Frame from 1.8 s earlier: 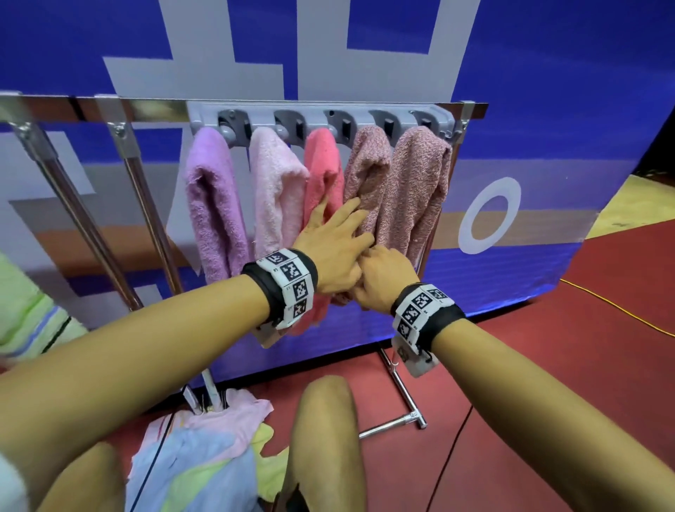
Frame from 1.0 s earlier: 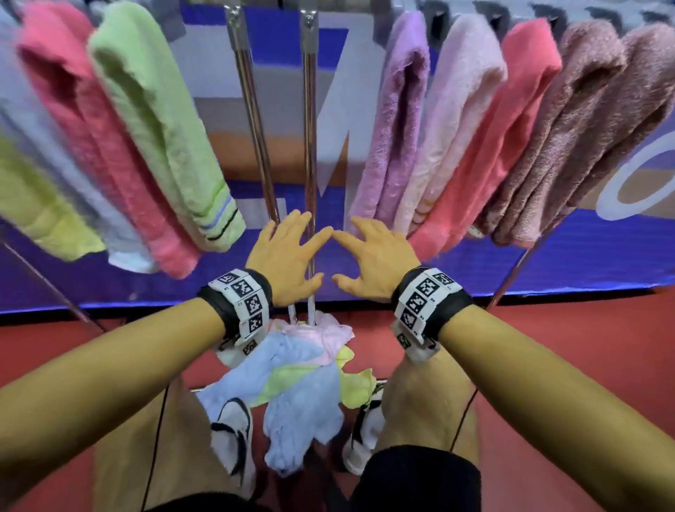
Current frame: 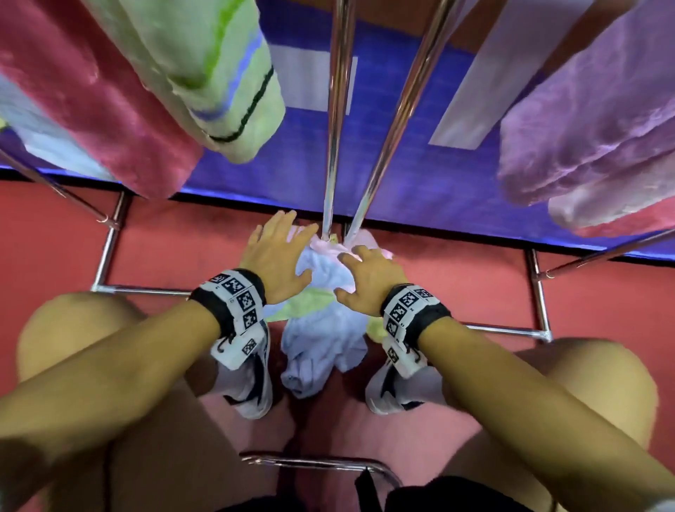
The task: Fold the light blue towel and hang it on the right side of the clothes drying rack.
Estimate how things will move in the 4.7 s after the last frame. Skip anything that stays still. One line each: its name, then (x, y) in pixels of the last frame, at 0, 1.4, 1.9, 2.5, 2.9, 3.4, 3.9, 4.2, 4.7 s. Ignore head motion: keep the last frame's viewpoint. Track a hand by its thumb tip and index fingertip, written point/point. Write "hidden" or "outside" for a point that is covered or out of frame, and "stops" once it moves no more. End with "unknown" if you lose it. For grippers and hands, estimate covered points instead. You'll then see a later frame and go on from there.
light blue towel: (320, 346) (311, 345) (315, 295) (352, 327) (349, 330) (351, 341) (369, 344) (338, 345) (344, 330)
left hand: (312, 272)/(312, 225) (298, 286)/(300, 253) (353, 254)/(348, 232) (378, 299)/(353, 287) (356, 294)/(343, 299) (388, 311)/(378, 305) (383, 306)/(379, 304) (374, 312)/(377, 310) (334, 342)/(313, 335)
right hand: (337, 291)/(343, 256) (293, 328)/(298, 326) (339, 256)/(338, 248) (411, 284)/(403, 279) (414, 309)/(389, 300) (374, 309)/(378, 306) (398, 324)/(414, 333) (353, 325)/(365, 318) (380, 305)/(371, 312)

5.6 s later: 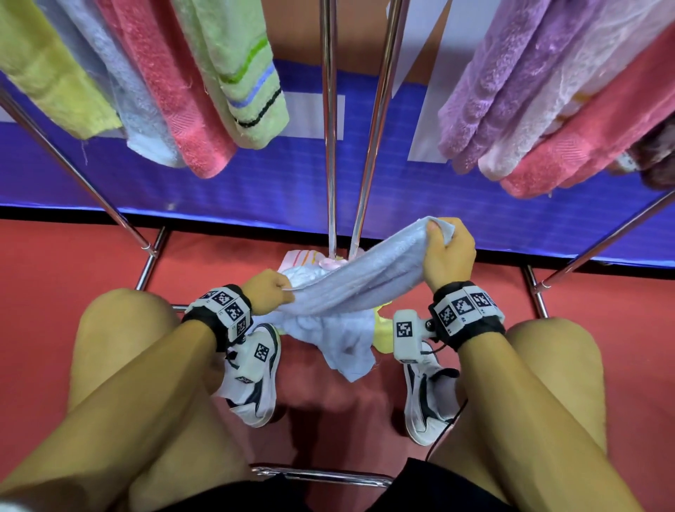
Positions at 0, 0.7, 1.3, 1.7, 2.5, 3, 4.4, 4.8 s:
light blue towel: (356, 280) (348, 277) (367, 135) outside outside outside outside outside
left hand: (291, 296)/(280, 299) (308, 204)/(313, 214) outside unknown
right hand: (434, 223)/(428, 224) (420, 205)/(410, 206) outside unknown

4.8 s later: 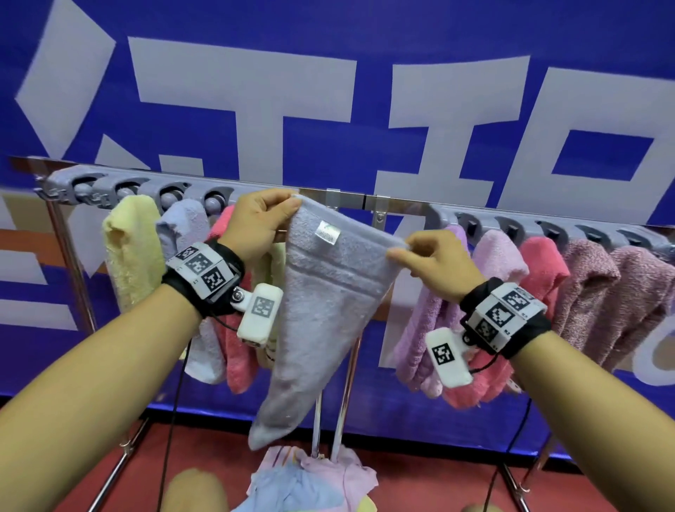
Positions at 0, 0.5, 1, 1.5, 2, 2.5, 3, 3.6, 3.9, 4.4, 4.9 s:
light blue towel: (322, 306) (351, 302) (357, 341) (350, 366) (370, 351) (365, 370) (356, 329) (372, 359) (391, 344) (368, 328) (354, 380)
left hand: (298, 200)/(309, 201) (313, 195)/(319, 197) (327, 203)/(328, 207) (367, 229)/(368, 236) (384, 228)/(393, 227) (396, 238)/(395, 233) (373, 216)/(380, 216) (386, 231)/(381, 223) (400, 338)/(396, 332) (388, 288)/(382, 304) (384, 329)/(377, 335)
right hand: (387, 249)/(402, 266) (420, 221)/(424, 219) (436, 222)/(436, 211) (414, 256)/(390, 250) (381, 243)/(386, 240) (384, 235)/(393, 239) (392, 239)/(401, 246) (389, 221)/(387, 225) (445, 193)/(446, 197) (477, 314)/(483, 306) (401, 337)/(383, 332)

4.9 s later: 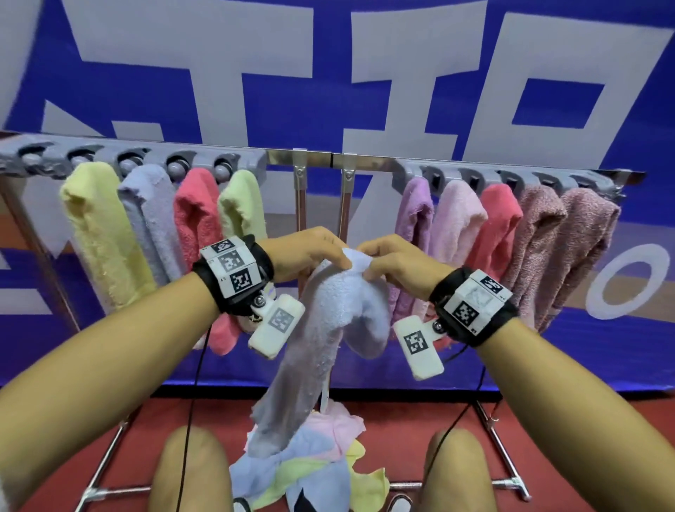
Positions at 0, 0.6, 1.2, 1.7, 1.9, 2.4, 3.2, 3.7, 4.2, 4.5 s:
light blue towel: (327, 322) (359, 293) (383, 284) (413, 268) (422, 269) (423, 264) (613, 285) (669, 270) (635, 237) (624, 239)
left hand: (351, 273)/(346, 282) (360, 258)/(363, 262) (367, 243)/(379, 237) (405, 227)/(404, 213) (412, 221)/(412, 209) (420, 229)/(425, 230) (612, 205)/(616, 197) (669, 212)/outside (610, 180)/(620, 178) (603, 187)/(610, 186)
right hand: (367, 279)/(352, 278) (407, 261)/(391, 257) (400, 245)/(399, 240) (445, 232)/(445, 225) (431, 222)/(427, 229) (441, 232)/(447, 239) (618, 210)/(629, 206) outside (630, 192)/(639, 188) (620, 197)/(618, 196)

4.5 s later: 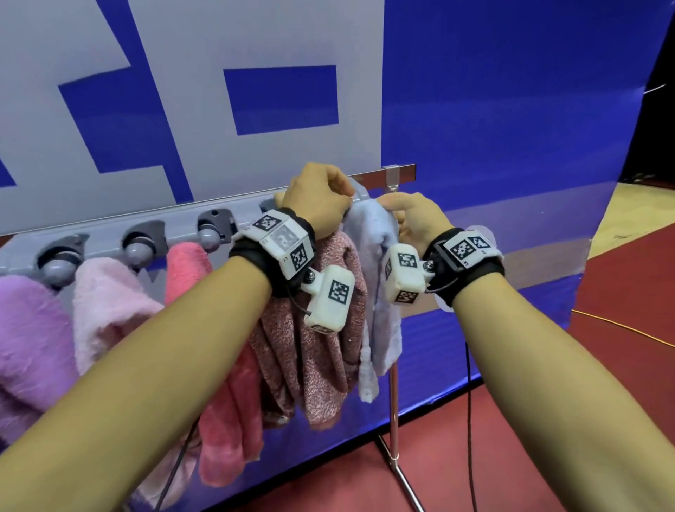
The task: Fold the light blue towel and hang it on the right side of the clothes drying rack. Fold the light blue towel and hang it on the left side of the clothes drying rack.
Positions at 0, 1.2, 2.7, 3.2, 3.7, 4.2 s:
light blue towel: (378, 280) (356, 310) (298, 356) (298, 356) hidden hidden
left hand: (351, 203)/(355, 200) (332, 270)/(323, 271) outside/(10, 426) outside outside outside
right hand: (375, 211)/(373, 211) (360, 314)/(357, 310) outside/(31, 420) outside outside outside

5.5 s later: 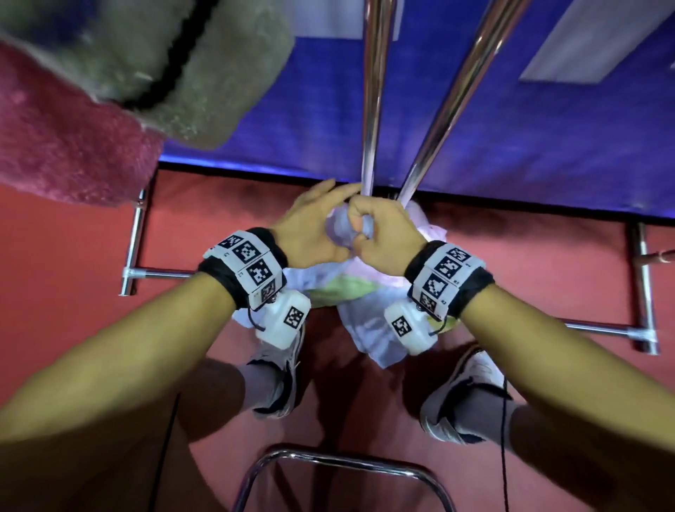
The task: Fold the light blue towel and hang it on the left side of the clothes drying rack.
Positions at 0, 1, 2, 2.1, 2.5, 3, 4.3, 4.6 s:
light blue towel: (343, 238) (411, 344) (386, 361) (400, 351) (419, 353) (406, 347) (409, 369) (410, 373)
left hand: (356, 254)/(357, 197) (344, 258)/(340, 284) (392, 276)/(401, 288) (389, 280)/(391, 286) (320, 270)/(330, 282) (354, 276)/(338, 302) (407, 304)/(417, 309) (414, 309)/(427, 317)
right hand: (359, 238)/(358, 228) (589, 314)/(551, 289) (466, 311)/(468, 316) (498, 305)/(495, 306) (622, 260)/(604, 292) (502, 300)/(513, 289) (420, 311)/(459, 331) (420, 311)/(467, 335)

